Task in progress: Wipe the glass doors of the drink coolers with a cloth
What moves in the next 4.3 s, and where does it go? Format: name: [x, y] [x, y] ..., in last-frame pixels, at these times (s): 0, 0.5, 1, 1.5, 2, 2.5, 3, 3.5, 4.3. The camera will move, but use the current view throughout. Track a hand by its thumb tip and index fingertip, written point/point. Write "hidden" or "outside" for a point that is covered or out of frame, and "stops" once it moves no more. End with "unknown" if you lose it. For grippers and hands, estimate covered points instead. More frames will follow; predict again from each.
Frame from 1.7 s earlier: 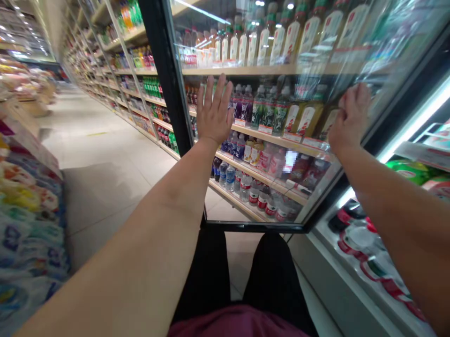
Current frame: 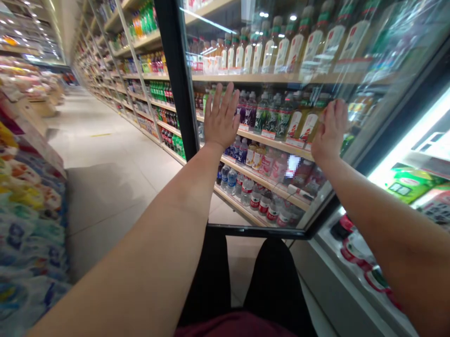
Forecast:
small white cloth: [333, 117] [307, 124] [293, 127] [285, 125] [278, 131] [269, 135] [263, 126] [257, 124] [248, 131]
left hand: [238, 117]/[242, 91] [239, 116]/[239, 92] [237, 116]/[239, 92] [238, 116]/[241, 91] [239, 116]/[239, 92] [241, 114]/[238, 92] [241, 115]/[240, 92] [240, 115]/[241, 93] [247, 142]/[254, 140]
right hand: [320, 126]/[327, 103] [297, 134]/[293, 115] [283, 136]/[277, 117] [276, 135]/[267, 116] [270, 140]/[259, 122] [261, 144]/[248, 130] [255, 135]/[243, 120] [253, 132]/[239, 115] [312, 102]/[329, 77]

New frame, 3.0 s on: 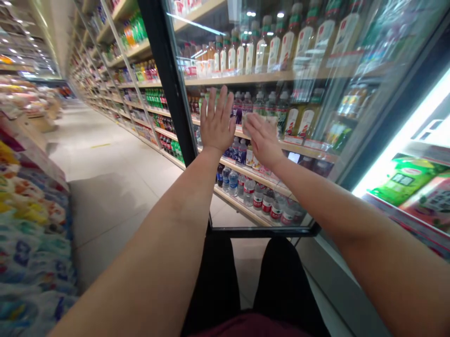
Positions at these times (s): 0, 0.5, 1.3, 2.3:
small white cloth: [259, 126] [253, 125] [245, 133] [227, 110]
left hand: [236, 117]/[234, 94] [235, 117]/[235, 94] [244, 143]/[251, 141] [228, 123]/[235, 97]
right hand: [252, 135]/[239, 122] [249, 133]/[235, 117] [306, 98]/[321, 72] [306, 109]/[319, 85]

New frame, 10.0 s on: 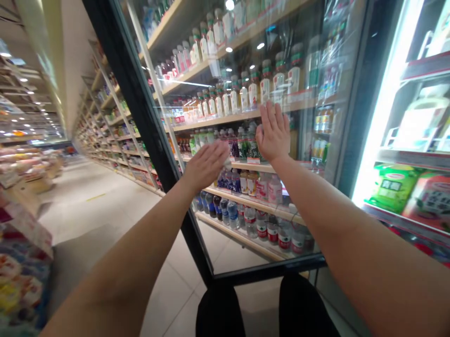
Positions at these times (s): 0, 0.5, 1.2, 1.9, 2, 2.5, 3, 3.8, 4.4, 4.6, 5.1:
small white cloth: [221, 156] [210, 137] [231, 153] [234, 168] [221, 149] [208, 155] [202, 158] [213, 158] [232, 168] [230, 161] [245, 174]
left hand: [222, 167]/[233, 152] [220, 150]/[222, 129] [234, 162]/[244, 146] [232, 168]/[245, 154] [225, 161]/[235, 145] [213, 168]/[218, 151] [208, 170]/[211, 152] [217, 169]/[223, 153] [233, 175]/[245, 162] [232, 168]/[241, 153] [241, 175]/[253, 164]

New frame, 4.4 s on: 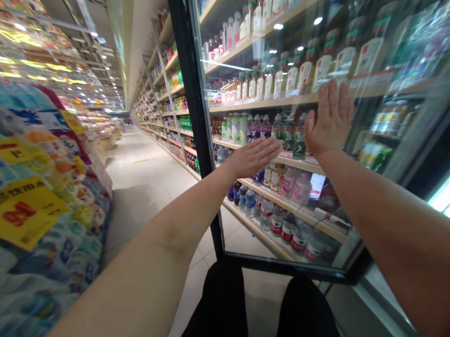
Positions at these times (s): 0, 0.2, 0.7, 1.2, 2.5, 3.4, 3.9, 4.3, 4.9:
small white cloth: [266, 154] [265, 145] [278, 162] [277, 143] [238, 151] [254, 147] [278, 158] [289, 162] [299, 141]
left hand: [265, 161]/[282, 149] [266, 153]/[279, 139] [273, 163]/[290, 153] [275, 155]/[290, 144] [244, 165]/[247, 147] [254, 154]/[260, 136] [277, 160]/[291, 145] [289, 165]/[304, 152] [291, 151]/[298, 134]
right hand: [309, 114]/[321, 83] [309, 114]/[323, 84] [309, 114]/[322, 85] [308, 114]/[320, 86] [311, 112]/[321, 86] [309, 114]/[321, 86] [310, 113]/[320, 84] [311, 113]/[320, 84] [297, 143]/[292, 125]

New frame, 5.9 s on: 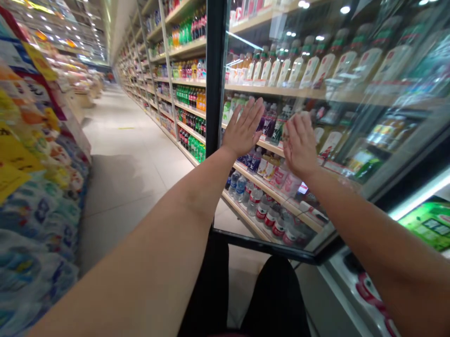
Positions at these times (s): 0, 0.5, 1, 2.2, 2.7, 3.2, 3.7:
small white cloth: [298, 126] [293, 123] [303, 108] [334, 114] [345, 135] [353, 140] [372, 138]
right hand: [289, 138]/[287, 116] [283, 132]/[275, 115] [287, 119]/[280, 102] [316, 125]/[311, 106] [330, 135]/[326, 116] [345, 140]/[349, 119] [360, 144]/[369, 123]

